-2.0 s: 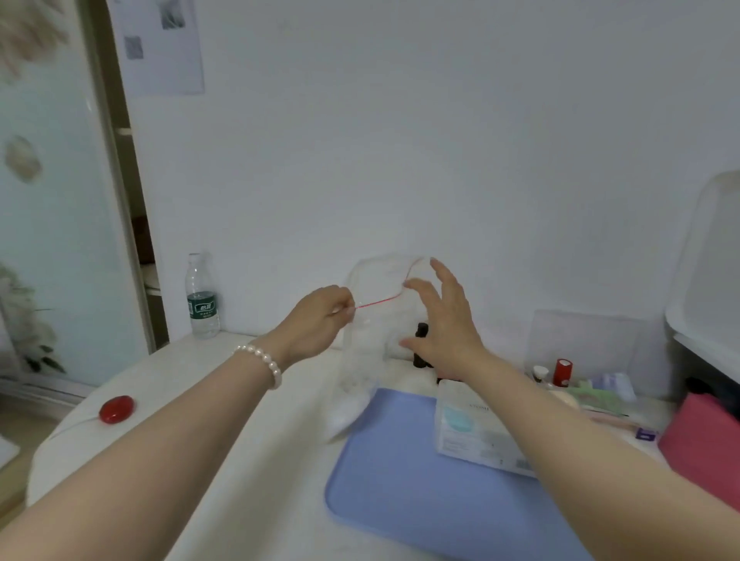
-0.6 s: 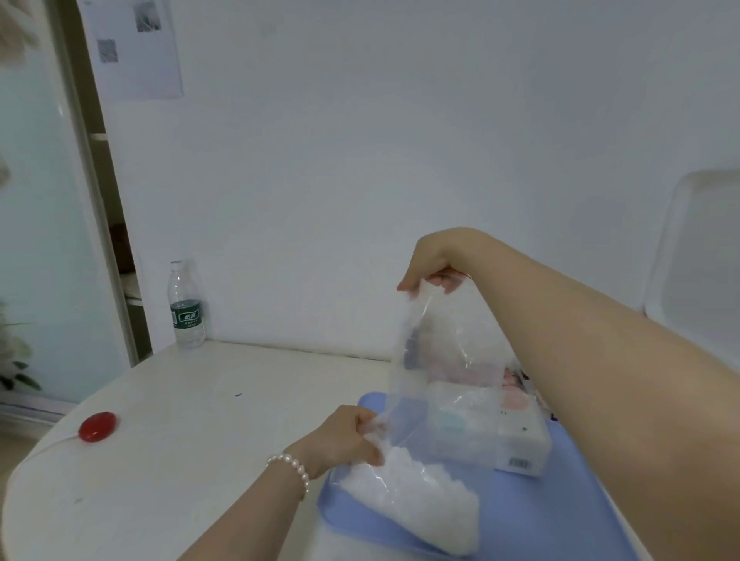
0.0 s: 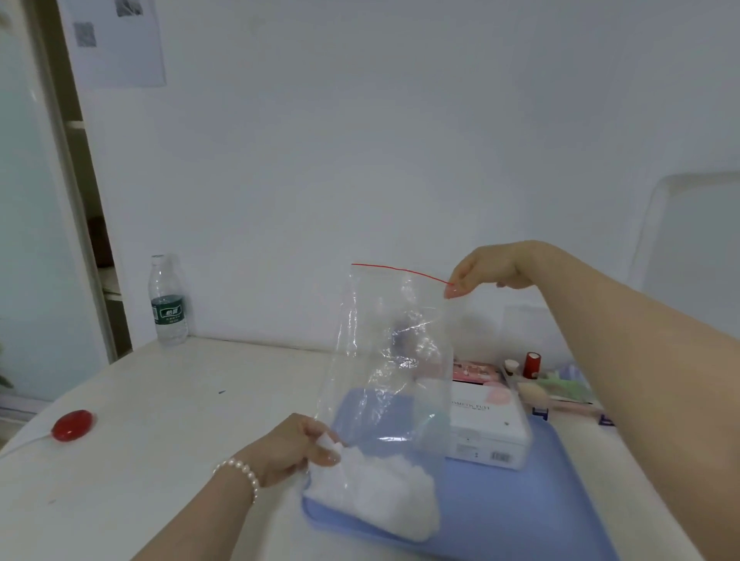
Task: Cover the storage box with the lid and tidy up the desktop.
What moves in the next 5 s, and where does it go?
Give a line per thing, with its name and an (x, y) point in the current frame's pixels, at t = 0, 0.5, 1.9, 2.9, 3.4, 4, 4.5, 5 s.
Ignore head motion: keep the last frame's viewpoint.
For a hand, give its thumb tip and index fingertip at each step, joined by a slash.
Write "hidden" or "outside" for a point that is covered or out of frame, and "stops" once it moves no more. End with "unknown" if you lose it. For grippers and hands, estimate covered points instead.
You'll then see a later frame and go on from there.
clear zip bag of white cotton pads: (384, 411) (376, 374) (365, 359) (372, 438) (363, 447) (371, 448) stops
left hand: (338, 473)/(340, 455) (328, 424)/(327, 423) (321, 381)/(324, 364) (329, 415)/(330, 416) (303, 416)/(305, 427) (318, 412)/(320, 428) (325, 423)/(325, 427) (324, 419)/(324, 425)
right hand: (448, 299)/(448, 300) (441, 230)/(447, 237) (391, 354)/(388, 342) (401, 393)/(412, 412) (400, 412)/(404, 420) (417, 417)/(422, 423) (423, 415)/(429, 421) (420, 411)/(423, 419)

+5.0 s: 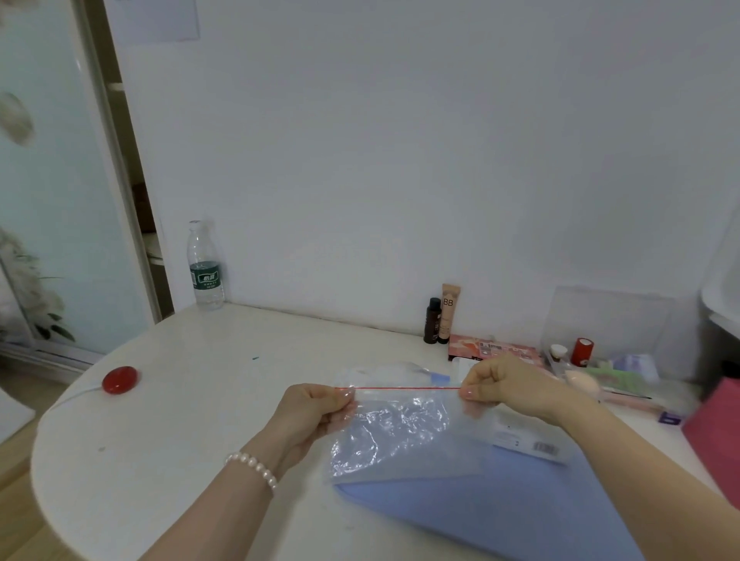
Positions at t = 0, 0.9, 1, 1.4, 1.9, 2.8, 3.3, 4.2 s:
left hand: (355, 393)/(355, 399) (433, 393)/(433, 398) (436, 395)/(432, 399) (422, 390)/(421, 396) (422, 396)/(412, 400) (364, 388)/(352, 390) (345, 405)/(354, 398) (349, 401)/(347, 403)
right hand: (458, 393)/(461, 402) (440, 389)/(452, 398) (441, 391)/(451, 399) (452, 390)/(462, 395) (465, 395)/(472, 400) (474, 396)/(481, 400) (488, 399)/(486, 402) (409, 401)/(413, 401)

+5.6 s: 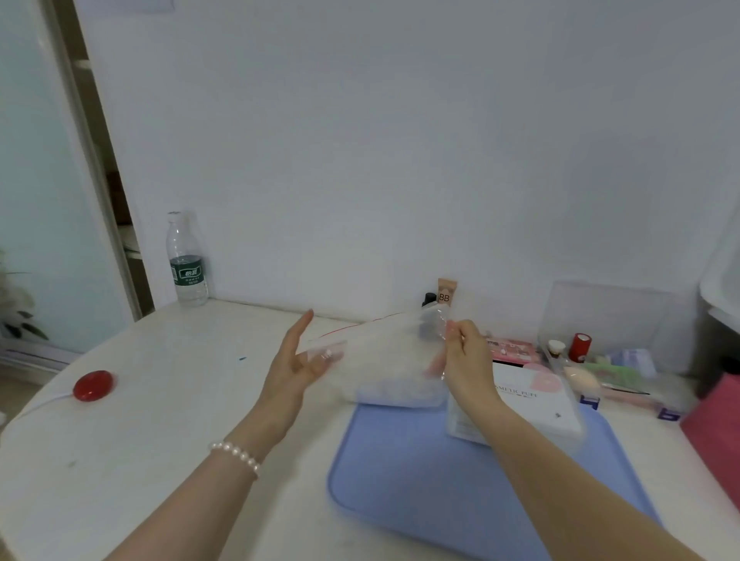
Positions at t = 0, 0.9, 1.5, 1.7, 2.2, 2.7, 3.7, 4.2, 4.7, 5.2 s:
clear zip bag of white cotton pads: (387, 361) (356, 424) (362, 434) (362, 424) (385, 346) (387, 321) (376, 335) (379, 347) stops
white lidded cosmetic storage box: (518, 407) (518, 407) (518, 407) (518, 407) (518, 407) (518, 407) (511, 406) (511, 408) (497, 403) (498, 399)
left hand: (340, 344)/(319, 311) (333, 441)/(323, 396) (315, 428)/(357, 403) (300, 423)/(351, 403) (342, 352)/(345, 349) (345, 310)/(344, 321) (413, 367)/(399, 345) (447, 510)/(422, 437) (440, 509)/(417, 437) (468, 451)/(427, 371)
right hand: (453, 321)/(446, 341) (364, 435)/(371, 380) (416, 456)/(375, 382) (440, 501)/(402, 428) (402, 289)/(411, 282) (411, 315)/(429, 295) (474, 369)/(494, 358) (503, 426)/(504, 379) (488, 414)/(488, 371) (513, 413)/(523, 375)

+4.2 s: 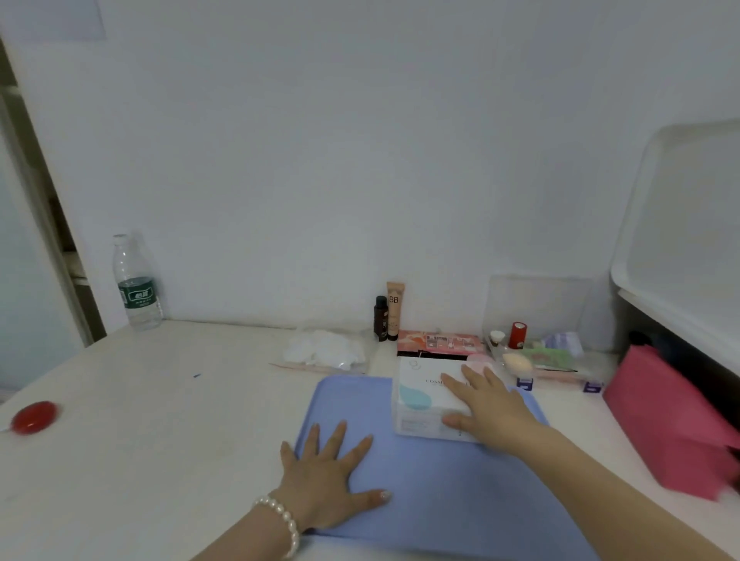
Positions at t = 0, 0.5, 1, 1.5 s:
white lidded cosmetic storage box: (449, 396) (437, 392) (434, 387) (431, 389)
left hand: (389, 495)/(371, 432) (381, 495)/(366, 432) (399, 435)/(370, 369) (421, 429)/(399, 374)
right hand: (442, 413)/(444, 369) (429, 403)/(429, 364) (448, 399)/(458, 364) (452, 411)/(457, 379)

